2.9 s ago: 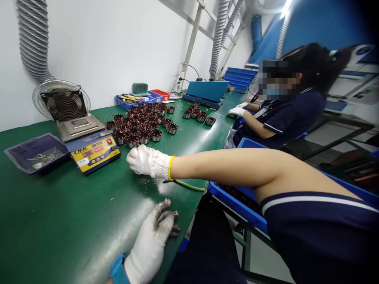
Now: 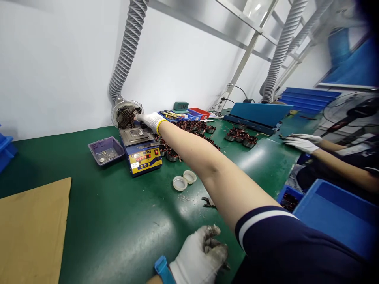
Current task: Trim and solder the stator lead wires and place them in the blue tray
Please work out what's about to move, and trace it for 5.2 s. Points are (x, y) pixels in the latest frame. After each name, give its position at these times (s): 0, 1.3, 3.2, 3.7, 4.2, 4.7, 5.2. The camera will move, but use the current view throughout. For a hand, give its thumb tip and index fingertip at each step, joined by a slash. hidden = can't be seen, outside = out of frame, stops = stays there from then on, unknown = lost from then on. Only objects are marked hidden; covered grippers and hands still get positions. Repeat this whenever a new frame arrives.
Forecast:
copper-wound stator: hidden outside (159, 121) (161, 122) (165, 124) (233, 185) (261, 250)

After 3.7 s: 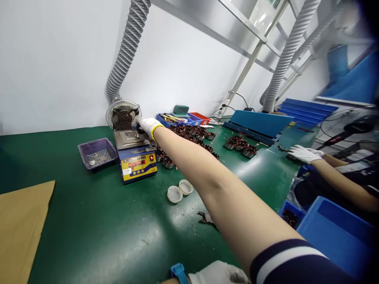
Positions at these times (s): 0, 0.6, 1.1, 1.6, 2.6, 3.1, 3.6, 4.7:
copper-wound stator: (158, 126) (161, 129) (232, 203) outside outside outside hidden hidden
shallow blue plastic tray: (346, 241) (346, 241) (346, 241) (346, 241) (346, 241) (346, 241) outside outside

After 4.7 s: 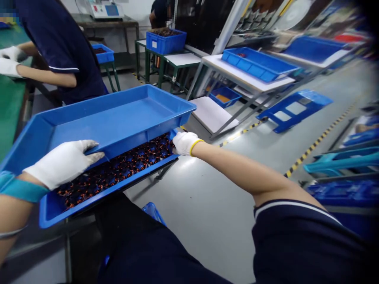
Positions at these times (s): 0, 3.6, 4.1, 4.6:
shallow blue plastic tray: (104, 126) (140, 139) (137, 144) (136, 146)
left hand: (104, 151)/(99, 148) (39, 209)/(36, 199) (122, 223)/(93, 206) (145, 216)/(114, 202)
right hand: (174, 151)/(178, 143) (185, 143)/(184, 144) (177, 152)/(179, 154) (164, 165)/(162, 159)

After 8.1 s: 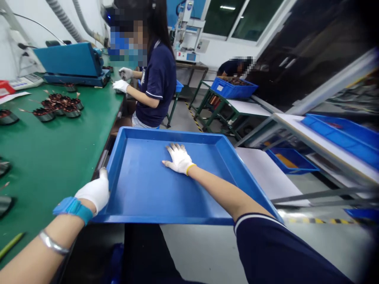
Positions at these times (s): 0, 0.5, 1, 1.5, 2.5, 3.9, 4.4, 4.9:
shallow blue plastic tray: (178, 175) (179, 183) (179, 180) (182, 178) (124, 264) stops
copper-wound stator: (5, 206) (5, 206) (5, 206) (5, 206) outside hidden hidden outside
right hand: (163, 162)/(167, 147) (160, 164)/(165, 149) (158, 161)/(159, 148) (155, 161)/(155, 149) outside unknown

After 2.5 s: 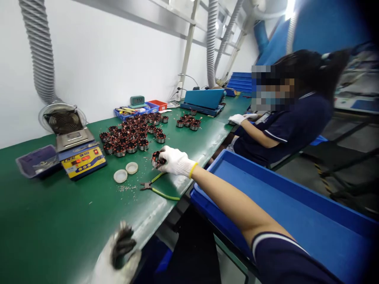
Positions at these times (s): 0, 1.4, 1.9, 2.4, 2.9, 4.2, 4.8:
copper-wound stator: (158, 159) (144, 241) (143, 249) (147, 208) (129, 169) (108, 151) (61, 126)
left hand: (139, 244)/(119, 215) (126, 234)/(113, 253) (130, 248)/(116, 261) (113, 221)/(113, 213) (119, 223)/(123, 219) (121, 222)/(123, 224) (121, 224)/(127, 216)
right hand: (158, 172)/(159, 164) (144, 260)/(142, 221) (145, 261)/(143, 224) (142, 225)/(146, 188) (129, 179)/(125, 161) (108, 157)/(112, 157) (69, 132)/(72, 135)

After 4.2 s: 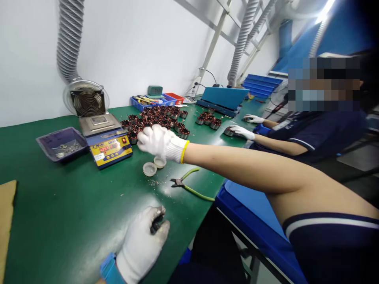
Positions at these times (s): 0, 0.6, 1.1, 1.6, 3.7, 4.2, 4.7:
copper-wound stator: (144, 140) (89, 105) (98, 96) (94, 105) (258, 160) stops
copper-wound stator: hidden (213, 140) (213, 140) (213, 140) (213, 140) (216, 138) (202, 161)
left hand: (163, 221)/(165, 224) (162, 223)/(165, 214) stops
right hand: (144, 146)/(145, 147) (96, 113)/(97, 117) (93, 102)/(100, 101) (88, 111)/(95, 104) (256, 162)/(259, 158) (218, 148)/(218, 134) (220, 168)/(219, 157)

